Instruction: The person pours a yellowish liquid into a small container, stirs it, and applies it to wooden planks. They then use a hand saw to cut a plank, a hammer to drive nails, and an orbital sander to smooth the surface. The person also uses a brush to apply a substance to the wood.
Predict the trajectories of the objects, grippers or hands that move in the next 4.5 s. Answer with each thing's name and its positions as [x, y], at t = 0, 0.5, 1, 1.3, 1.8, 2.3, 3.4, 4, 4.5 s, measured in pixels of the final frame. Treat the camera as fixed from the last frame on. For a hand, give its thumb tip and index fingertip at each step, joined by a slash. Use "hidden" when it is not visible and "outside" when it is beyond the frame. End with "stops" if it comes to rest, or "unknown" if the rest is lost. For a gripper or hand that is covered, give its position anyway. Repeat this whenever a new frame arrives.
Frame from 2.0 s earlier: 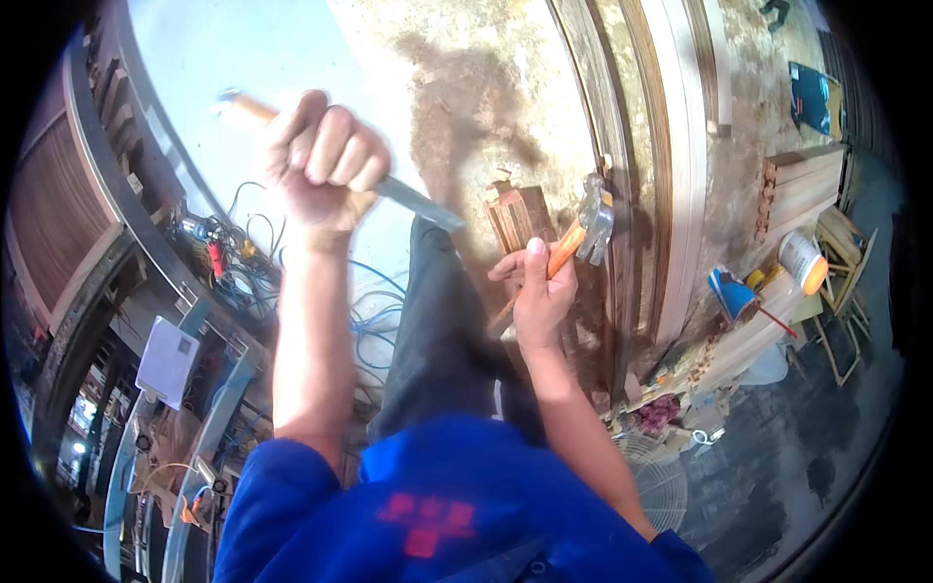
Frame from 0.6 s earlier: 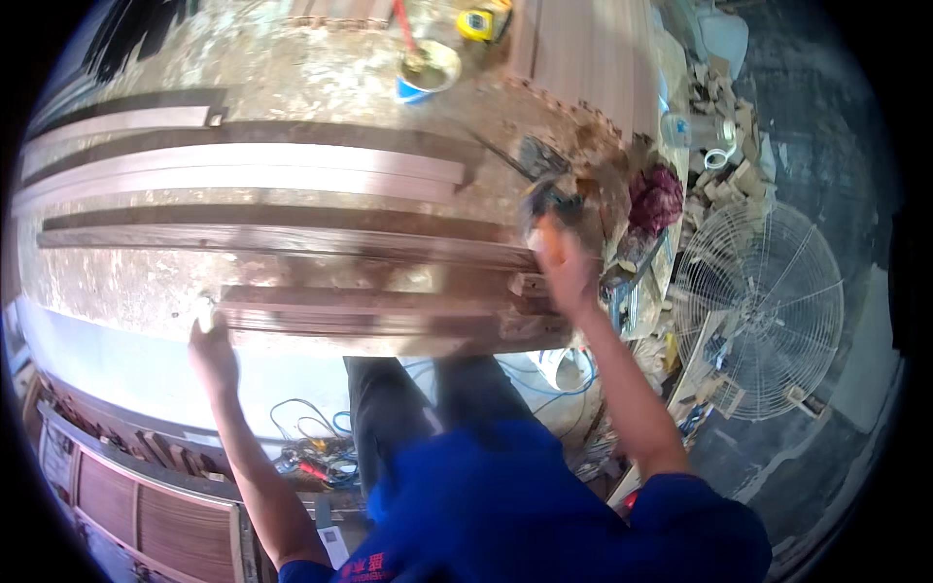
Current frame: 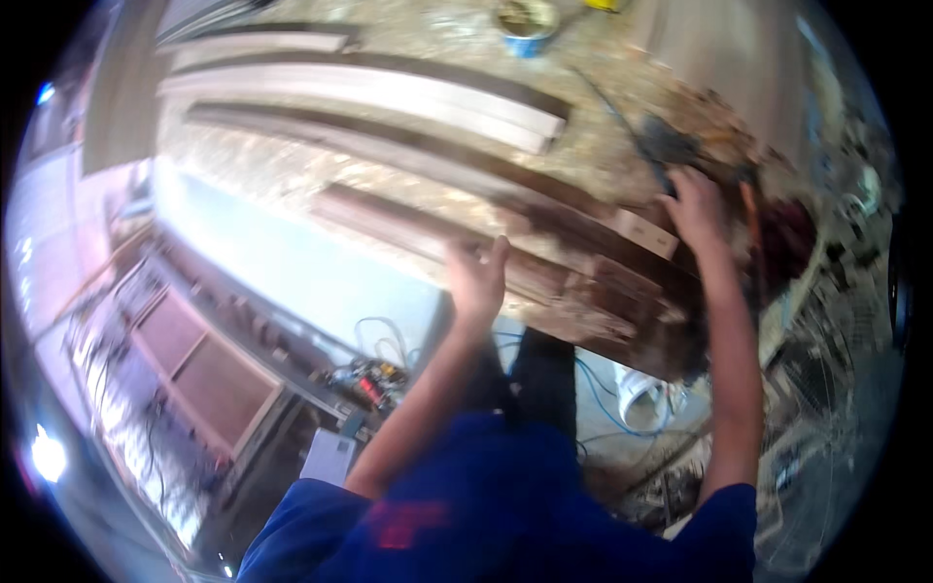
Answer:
short grooved wooden rails: [437, 245] [415, 237] [261, 279] [366, 266] [412, 268] [421, 269] [420, 265] [410, 251] [507, 280]
thin hand saw: [636, 137] [705, 251] [483, 372] [502, 373] [511, 301] [498, 316] [494, 345] [647, 332] [699, 301]
left hand: [513, 236]/[487, 238] [455, 227]/[427, 241] [270, 278]/[266, 274] [323, 263]/[333, 251] [462, 287]/[471, 260] [468, 295]/[478, 270] [469, 292]/[477, 269] [469, 276]/[475, 252] [537, 303]/[548, 283]
right hand: [667, 198]/[675, 180] [710, 270]/[720, 259] [492, 382]/[492, 386] [489, 396]/[475, 397] [496, 345]/[483, 346] [488, 344]/[479, 346] [484, 376]/[477, 375] [635, 351]/[640, 352] [608, 386]/[614, 385]

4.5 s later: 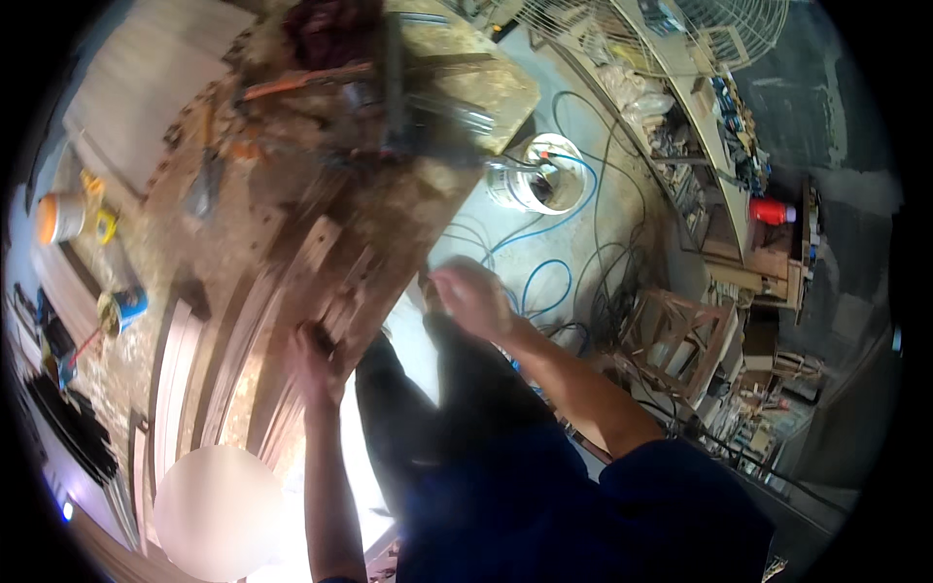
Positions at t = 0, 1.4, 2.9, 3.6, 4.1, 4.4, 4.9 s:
short grooved wooden rails: [303, 372] [296, 392] stops
orbital sander: hidden [533, 251] [586, 234] [651, 202] [678, 182] [687, 174] [707, 153]
round sanding disc: hidden [512, 268] [713, 268] hidden hidden hidden hidden
round sanding disc: hidden hidden hidden [679, 17] [650, 7] [672, 4] [720, 133]
left hand: [339, 340]/[318, 327] [598, 278]/[582, 282] [608, 260]/[579, 205] [650, 186]/[624, 173] [688, 179]/[662, 173] [699, 175]/[673, 167] [718, 165]/[691, 138]
right hand: [444, 277]/[442, 271] [606, 298]/[591, 294] [724, 290]/[724, 283] [673, 62]/[671, 61] [642, 14]/[644, 13] [670, 7]/[670, 7] [712, 137]/[709, 135]

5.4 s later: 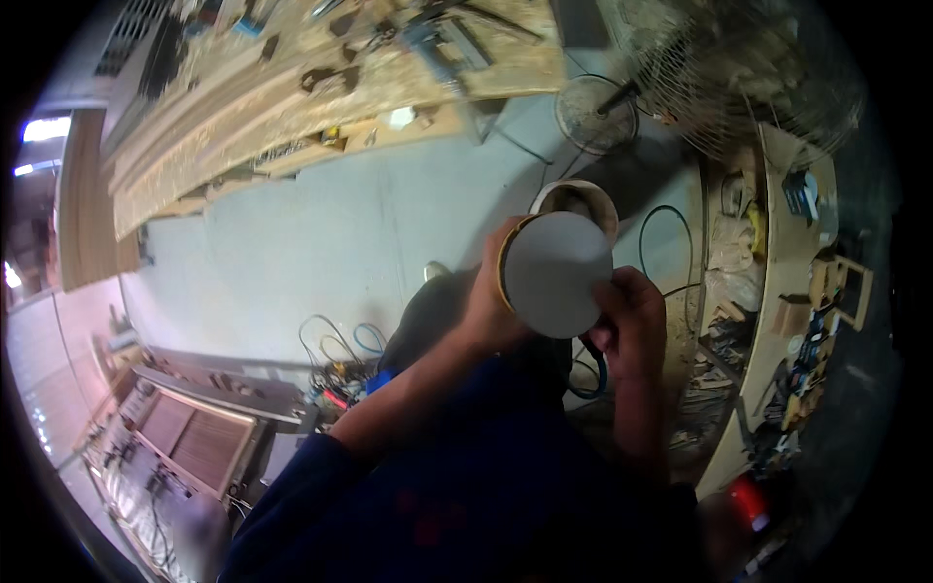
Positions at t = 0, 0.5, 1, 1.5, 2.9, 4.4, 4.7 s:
short grooved wooden rails: [250, 121] [250, 121] [250, 121] [260, 130] [259, 135] [271, 181] [290, 169]
orbital sander: [551, 283] [332, 231] [332, 120] [318, 62] [324, 53] [344, 70] [342, 75]
round sanding disc: [558, 274] [284, 222] [292, 95] hidden hidden hidden hidden
left hand: [570, 312]/[545, 225] [354, 252]/[312, 190] [326, 138]/[316, 83] [290, 123]/[290, 101] [294, 126]/[295, 113] [206, 147]/[212, 156] [224, 153]/[222, 170]
right hand: [599, 287]/[605, 287] [364, 212]/[388, 187] [351, 77]/[351, 96] [320, 64]/[323, 42] [322, 75]/[315, 50] [348, 76]/[350, 49] [346, 82]/[347, 55]

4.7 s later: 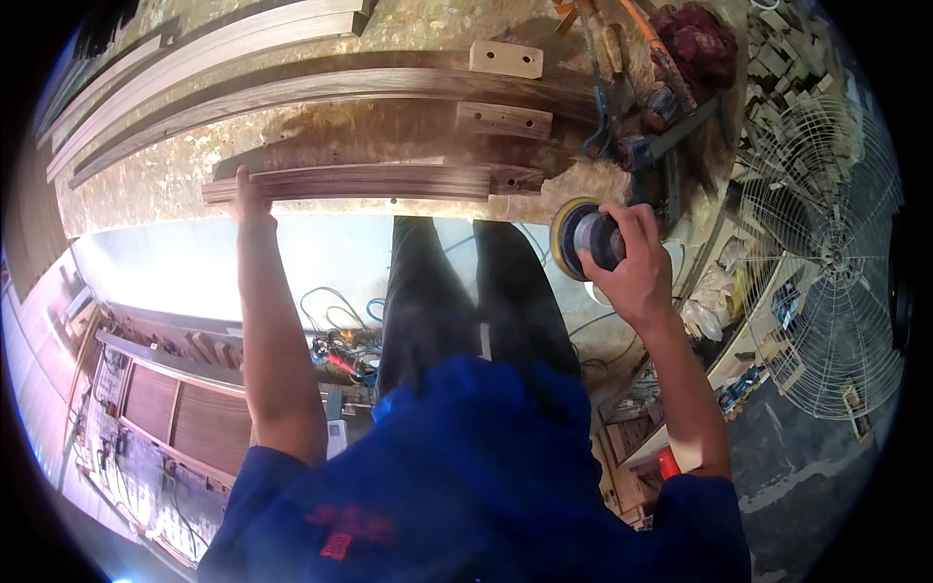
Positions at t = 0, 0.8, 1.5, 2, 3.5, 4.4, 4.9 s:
orbital sander: [589, 239] [516, 196] [532, 201] [517, 193] [541, 185] [547, 204] [766, 170]
left hand: [246, 168]/[238, 184] [419, 203]/[410, 161] [417, 206]/[410, 160] [422, 204]/[410, 162] [416, 200]/[406, 157] [401, 197]/[400, 153] [384, 191]/[377, 148]
right hand: [590, 252]/[605, 209] [527, 233]/[521, 180] [544, 224]/[543, 172] [534, 199]/[530, 153] [548, 229]/[547, 175] [518, 236]/[527, 185] [738, 182]/[766, 160]

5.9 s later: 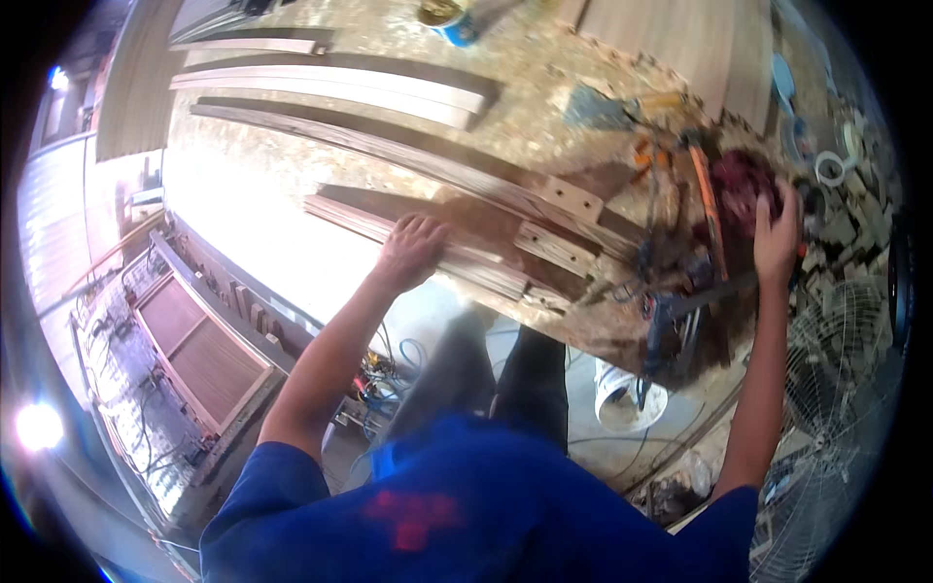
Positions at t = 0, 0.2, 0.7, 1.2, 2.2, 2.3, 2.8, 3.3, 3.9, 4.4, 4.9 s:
short grooved wooden rails: [415, 245] [405, 256] [311, 191] [331, 112] [358, 89] stops
wooden slat with tenon ends: outside outside outside outside outside outside outside [589, 74] [348, 225] [334, 190] [357, 186]
wooden slat with tenon ends: [764, 61] [764, 61] [764, 61] [764, 61] [764, 61] [759, 42] [797, 59] [652, 224] [379, 262] [317, 209] [341, 204]
left hand: [439, 258]/[444, 234] [425, 262]/[431, 251] [285, 188]/[285, 180] [298, 112]/[309, 95] [599, 22]/[574, 6] [592, 5]/outside [579, 6]/[568, 20] [445, 243]/[468, 157] [333, 264]/[344, 212] [322, 215]/[336, 174] [345, 219]/[353, 198]
right hand: [767, 193]/[777, 178] [507, 300]/[509, 253] [360, 206]/[353, 172] [485, 238]/[498, 221] [760, 100]/[779, 116] [756, 92]/[770, 115] [790, 114]/[788, 140] [636, 217]/[666, 214] [439, 264]/[459, 247] [395, 208]/[396, 210] outside

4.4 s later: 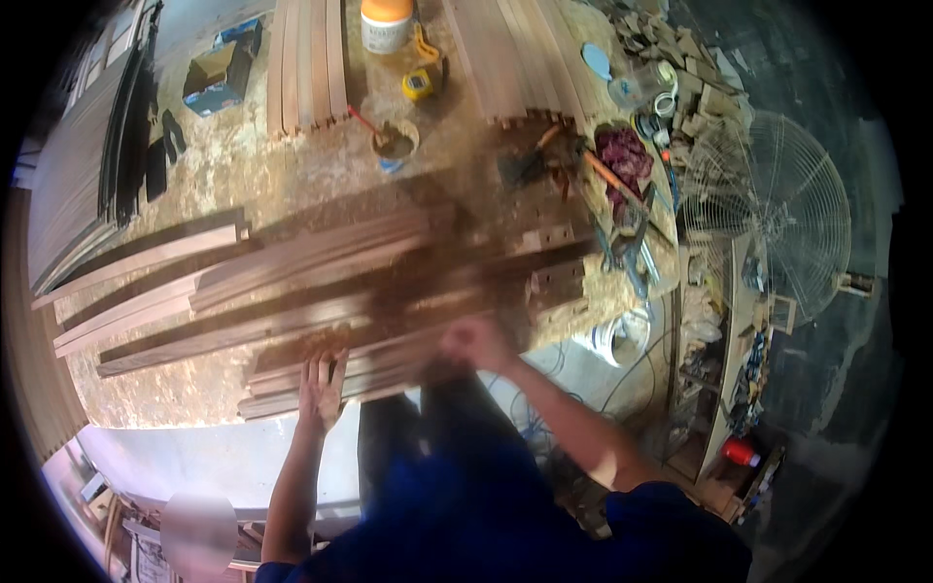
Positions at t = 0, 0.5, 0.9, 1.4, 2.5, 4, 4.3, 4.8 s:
wooden slat with tenon ends: [357, 364] [373, 346] [360, 345] [367, 341] [343, 354] [390, 337] stops
wooden slat with tenon ends: [353, 392] [373, 369] [366, 372] [370, 371] [346, 382] [387, 369] stops
small blue glue cup: [394, 144] [394, 144] [394, 144] [394, 144] [394, 144] [394, 144] [410, 160] [437, 187]
red-handled glue brush: [364, 122] [364, 122] [364, 122] [364, 122] [364, 122] [364, 122] [364, 122] [428, 199]
left hand: [347, 396]/[342, 350] [376, 383]/[368, 361] [382, 383]/[369, 359] [382, 372]/[371, 348] [395, 352]/[385, 334] [637, 144]/[711, 11] [354, 182]/[330, 137] [431, 205]/[430, 161]
right hand: [445, 334]/[445, 336] [462, 17]/[467, 18] [505, 58]/[502, 58] [474, 50]/[471, 49] [387, 269]/[384, 262] [541, 313]/[542, 314] [535, 316]/[536, 318] [449, 199]/[458, 171]

